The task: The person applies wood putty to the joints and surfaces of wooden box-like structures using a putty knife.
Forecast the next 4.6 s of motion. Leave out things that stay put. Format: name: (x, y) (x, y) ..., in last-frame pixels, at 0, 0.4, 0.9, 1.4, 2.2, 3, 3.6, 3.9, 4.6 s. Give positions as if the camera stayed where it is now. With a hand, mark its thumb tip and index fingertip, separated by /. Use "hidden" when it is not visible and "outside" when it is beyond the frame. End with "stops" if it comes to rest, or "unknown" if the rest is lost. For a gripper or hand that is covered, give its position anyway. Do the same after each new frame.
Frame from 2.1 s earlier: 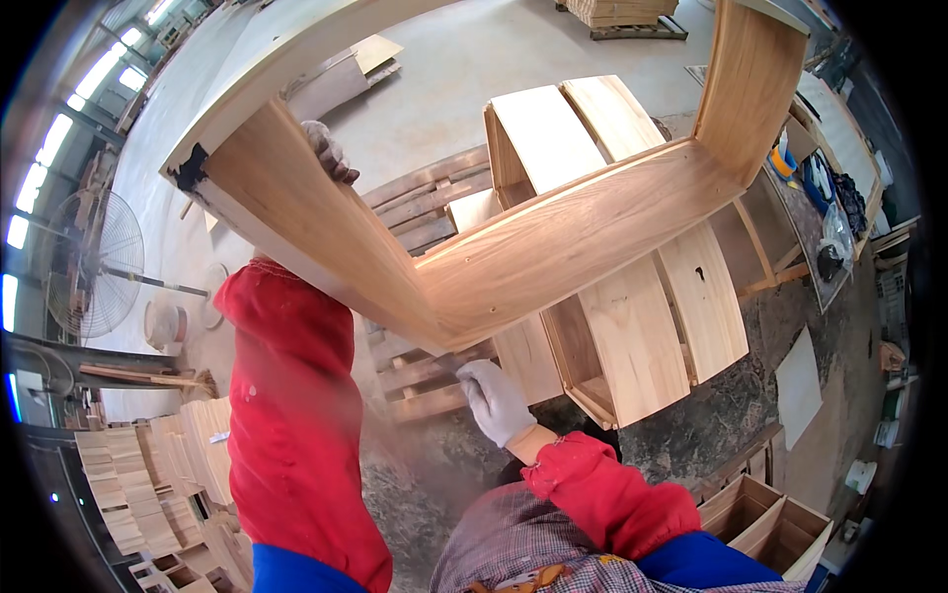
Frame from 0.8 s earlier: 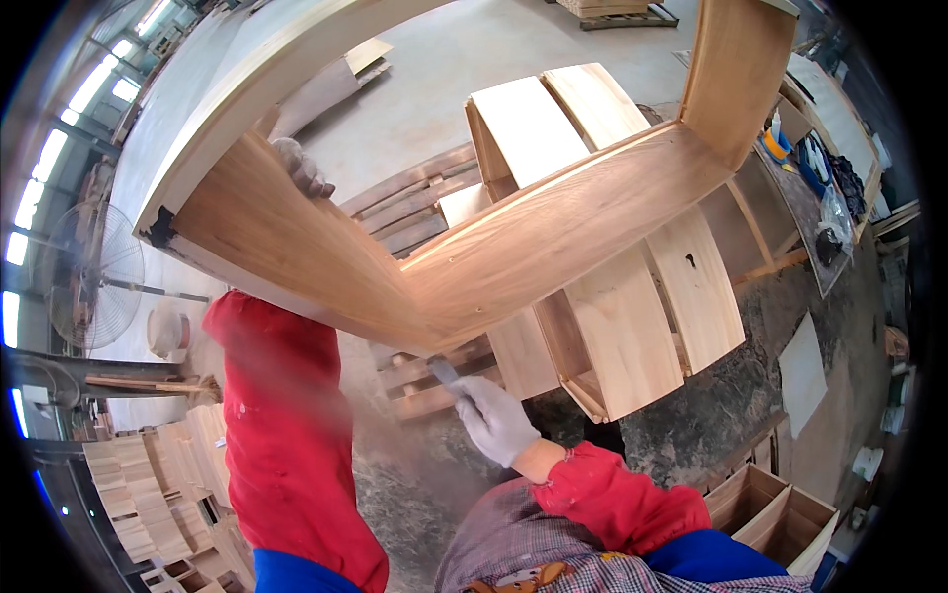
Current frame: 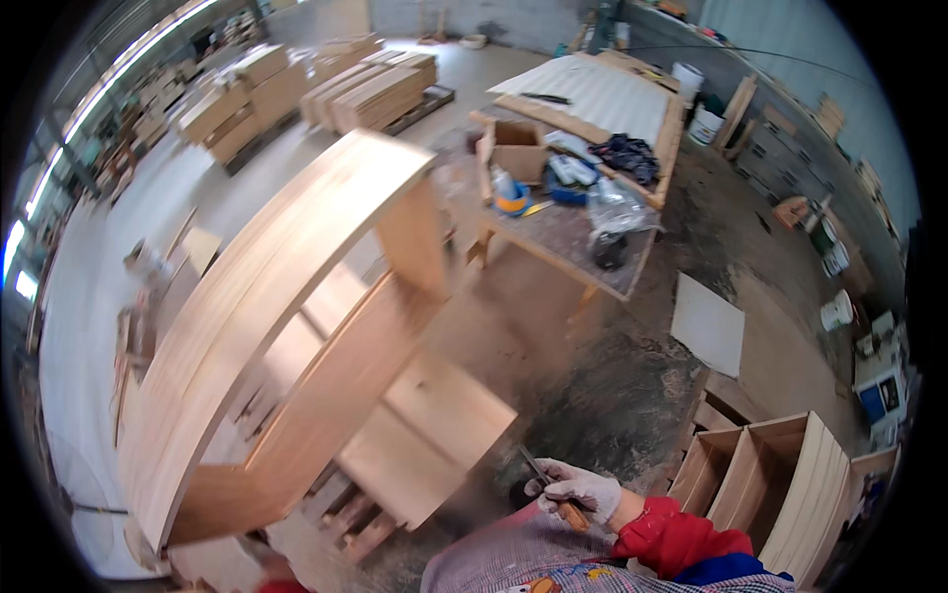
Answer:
putty knife with wooden handle: (548, 485) (631, 391) (645, 300) (644, 279) (651, 267) (646, 261) (637, 261) (647, 280) (662, 253)
left hand: (252, 504)/(248, 505) (500, 398)/(500, 398) (604, 276)/(620, 240) (612, 275)/(611, 260) (617, 274)/(622, 259) (616, 275)/(621, 255) (615, 275)/(611, 243) (612, 274)/(610, 244) (479, 306)/(462, 298)
right hand: (549, 490)/(529, 467) (631, 408)/(625, 385) (651, 306)/(642, 300) (656, 284)/(643, 285) (663, 269)/(653, 270) (664, 263)/(647, 265) (654, 264)/(639, 263) (650, 273)/(633, 277) (673, 249)/(656, 249)

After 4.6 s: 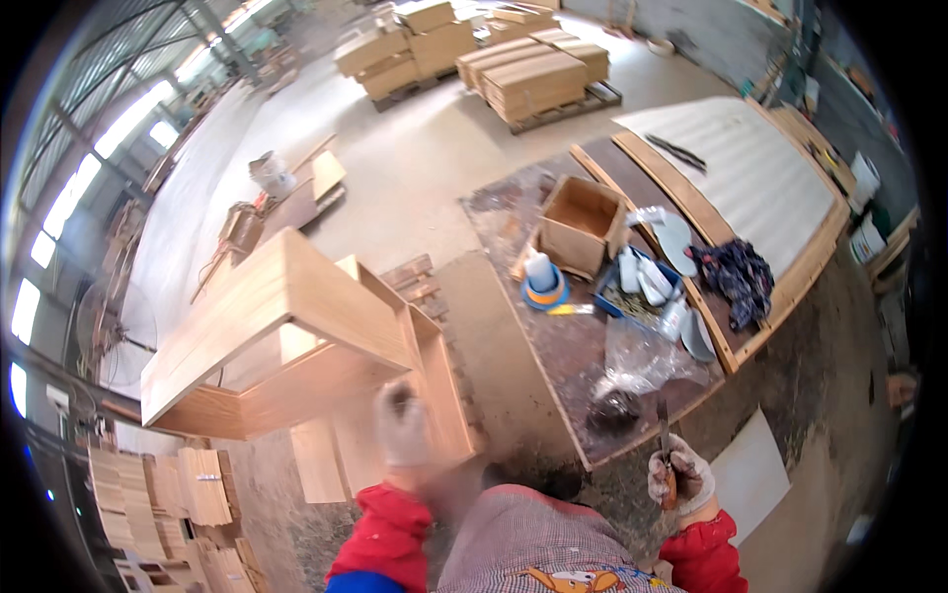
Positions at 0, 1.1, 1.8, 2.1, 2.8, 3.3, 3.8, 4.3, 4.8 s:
open rectangular wooden drawer frame: (281, 344) (245, 360) (278, 390) (328, 372) (294, 404) (286, 424) (182, 405) (169, 396) (167, 394)
putty knife with wooden handle: (665, 449) (530, 412) (518, 430) (319, 424) (239, 351) (296, 448) (277, 573) (247, 545) (248, 541)
left hand: (416, 399)/(405, 384) (220, 326)/(230, 318) (366, 428)/(367, 406) (333, 548)/(335, 540) (319, 563)/(315, 540) (308, 567)/(303, 550) (131, 431)/(140, 401) (112, 410)/(124, 382) (112, 409)/(124, 383)
right hand: (680, 455)/(664, 440) (548, 414)/(528, 397) (525, 425)/(511, 415) (313, 439)/(307, 418) (251, 382)/(249, 364) (287, 463)/(295, 425) outside/(280, 576) (269, 585)/(244, 553) (269, 582)/(248, 551)

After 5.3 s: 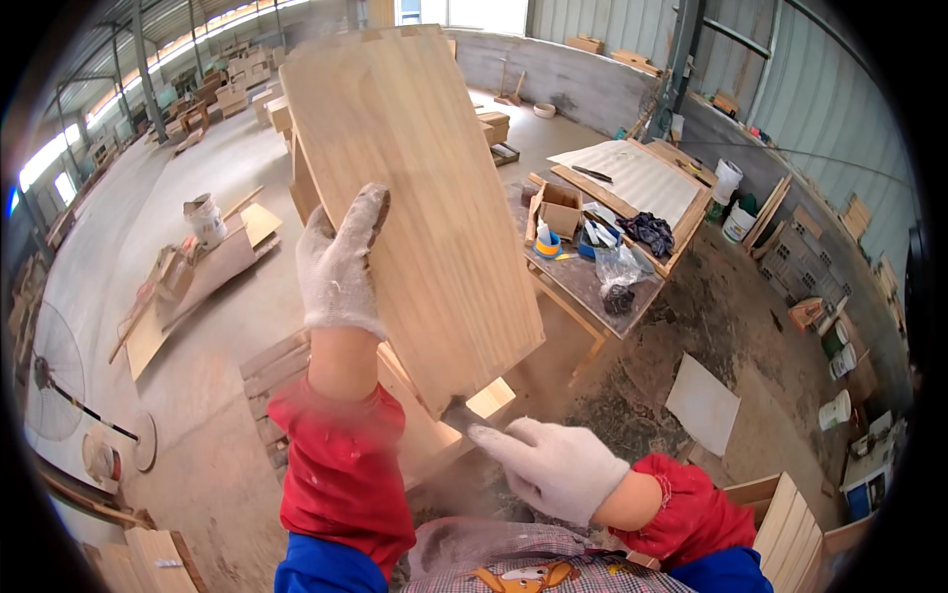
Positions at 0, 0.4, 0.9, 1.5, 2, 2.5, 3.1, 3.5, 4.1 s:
putty knife with wooden handle: (470, 423) (508, 404) (481, 418) (491, 414) (502, 407) (498, 391) (529, 411) (509, 391) (515, 399)
left hand: (371, 188)/(365, 183) (364, 187)/(358, 184) (368, 191)/(363, 186) (363, 187)/(359, 183) (364, 188)/(359, 184) (370, 192)/(362, 184) (362, 198)/(356, 193) stops
right hand: (518, 473)/(487, 430) (548, 452)/(523, 412) (512, 475)/(491, 423) (521, 465)/(501, 421) (523, 448)/(507, 411) (559, 413)/(517, 389) (541, 421)/(517, 389) (544, 428)/(524, 385) (537, 450)/(521, 406)

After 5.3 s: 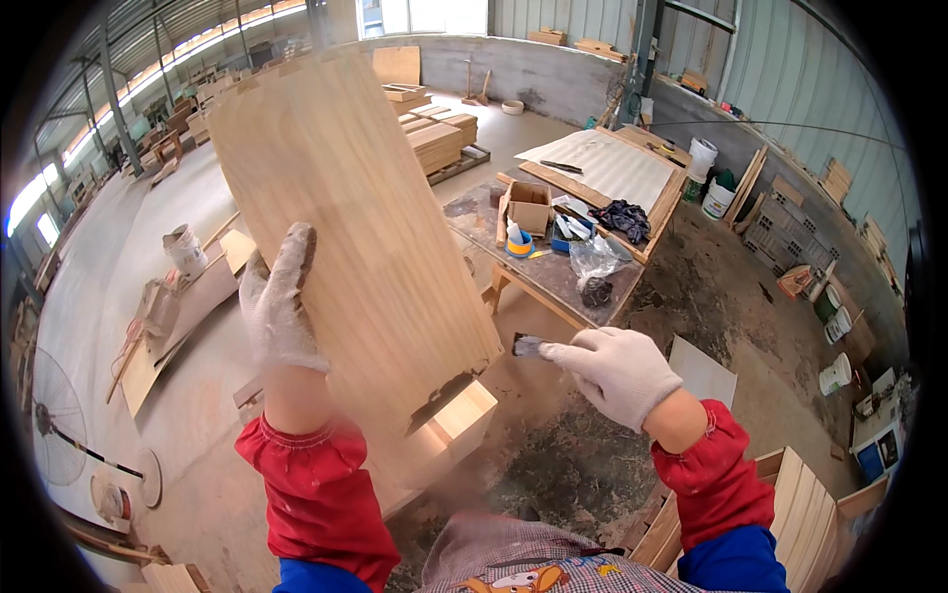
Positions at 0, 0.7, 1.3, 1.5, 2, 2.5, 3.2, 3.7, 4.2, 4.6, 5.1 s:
putty knife with wooden handle: (535, 347) (495, 383) (507, 378) (522, 373) (530, 374) (474, 415) (500, 384) (483, 401) (445, 460) (430, 464) (435, 459)
left hand: (299, 231)/(296, 218) (292, 234)/(288, 219) (289, 235)/(284, 223) (288, 236)/(283, 225) (288, 236)/(288, 226) (285, 237)/(280, 227) (294, 233)/(289, 218) (299, 233)/(302, 222) (313, 231)/(313, 222) stops
right hand: (582, 369)/(554, 352) (525, 431)/(504, 390) (530, 418)/(515, 378) (541, 412)/(524, 373) (545, 406)/(530, 369) (521, 444)/(489, 413) (558, 397)/(523, 379) (547, 420)/(513, 400) (490, 509)/(457, 465) (464, 519)/(439, 467) (469, 512)/(445, 466)

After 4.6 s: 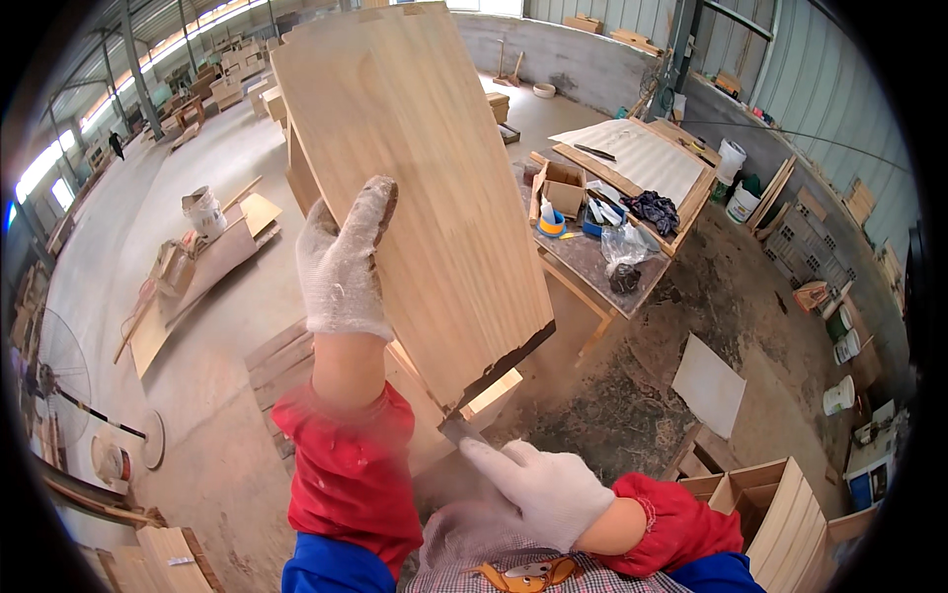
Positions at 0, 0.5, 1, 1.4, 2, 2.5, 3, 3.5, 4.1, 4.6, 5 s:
open rectangular wooden drawer frame: (415, 200) (414, 202) (412, 202) (409, 205) (428, 270) (427, 278) (427, 280) (424, 279) (422, 286) (430, 291) (432, 294)
putty knife with wooden handle: (465, 436) (469, 430) (459, 432) (566, 339) (566, 326) (459, 338) (457, 347) (491, 324) (467, 337) (539, 285) (532, 295)
left hand: (378, 182)/(371, 175) (375, 183)/(368, 176) (370, 190)/(361, 179) (360, 199)/(351, 182) (417, 350)/(415, 339) (469, 409)/(470, 386) (455, 408)/(466, 388) (455, 412)/(459, 392) (452, 419)/(455, 400) (454, 420)/(450, 399) (448, 422)/(445, 399)
right hand: (495, 495)/(474, 439) (498, 488)/(480, 438) (516, 478)/(480, 437) (613, 367)/(580, 341) (594, 376)/(577, 320) (497, 418)/(476, 345) (498, 423)/(473, 357) (517, 394)/(503, 335) (538, 391)/(502, 335) (612, 325)/(564, 281) (579, 347)/(553, 295)

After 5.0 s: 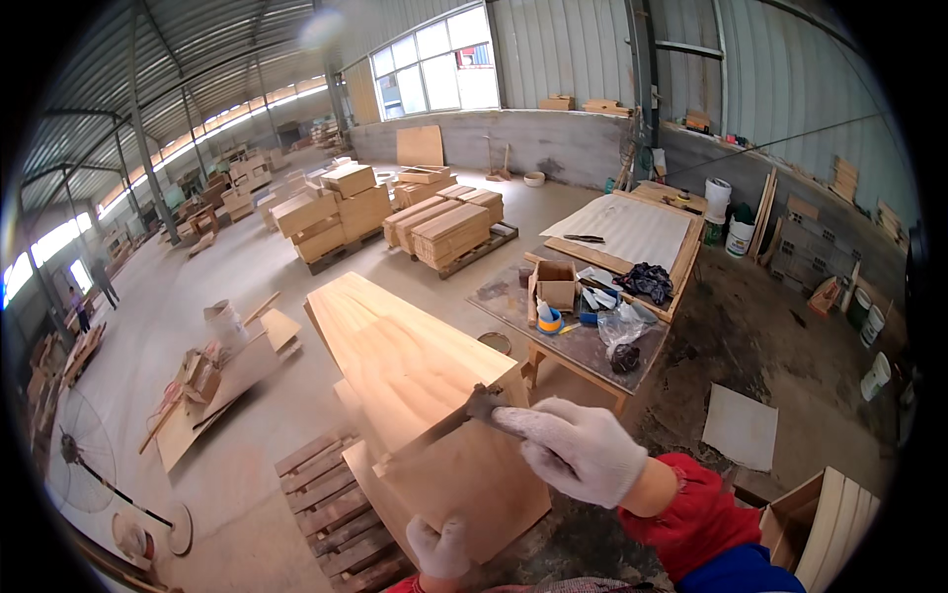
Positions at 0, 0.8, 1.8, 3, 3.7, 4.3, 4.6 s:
open rectangular wooden drawer frame: (430, 412) (425, 416) (424, 420) (360, 436) (339, 469) (320, 456) (311, 461)
putty knife with wooden handle: (493, 412) (547, 380) (543, 395) (568, 402) (503, 461) (604, 429) (619, 416)
left hand: (453, 513)/(451, 496) (441, 519)/(440, 504) (435, 527)/(432, 506) (358, 561)/(363, 546) (318, 586)/(314, 568) (364, 445)/(356, 432) (299, 412)/(293, 407)
right hand: (541, 445)/(507, 411) (595, 414)/(558, 385) (592, 421)/(560, 392) (576, 416)/(550, 378) (506, 465)/(484, 434) (599, 419)/(588, 405) (592, 397)/(586, 384)

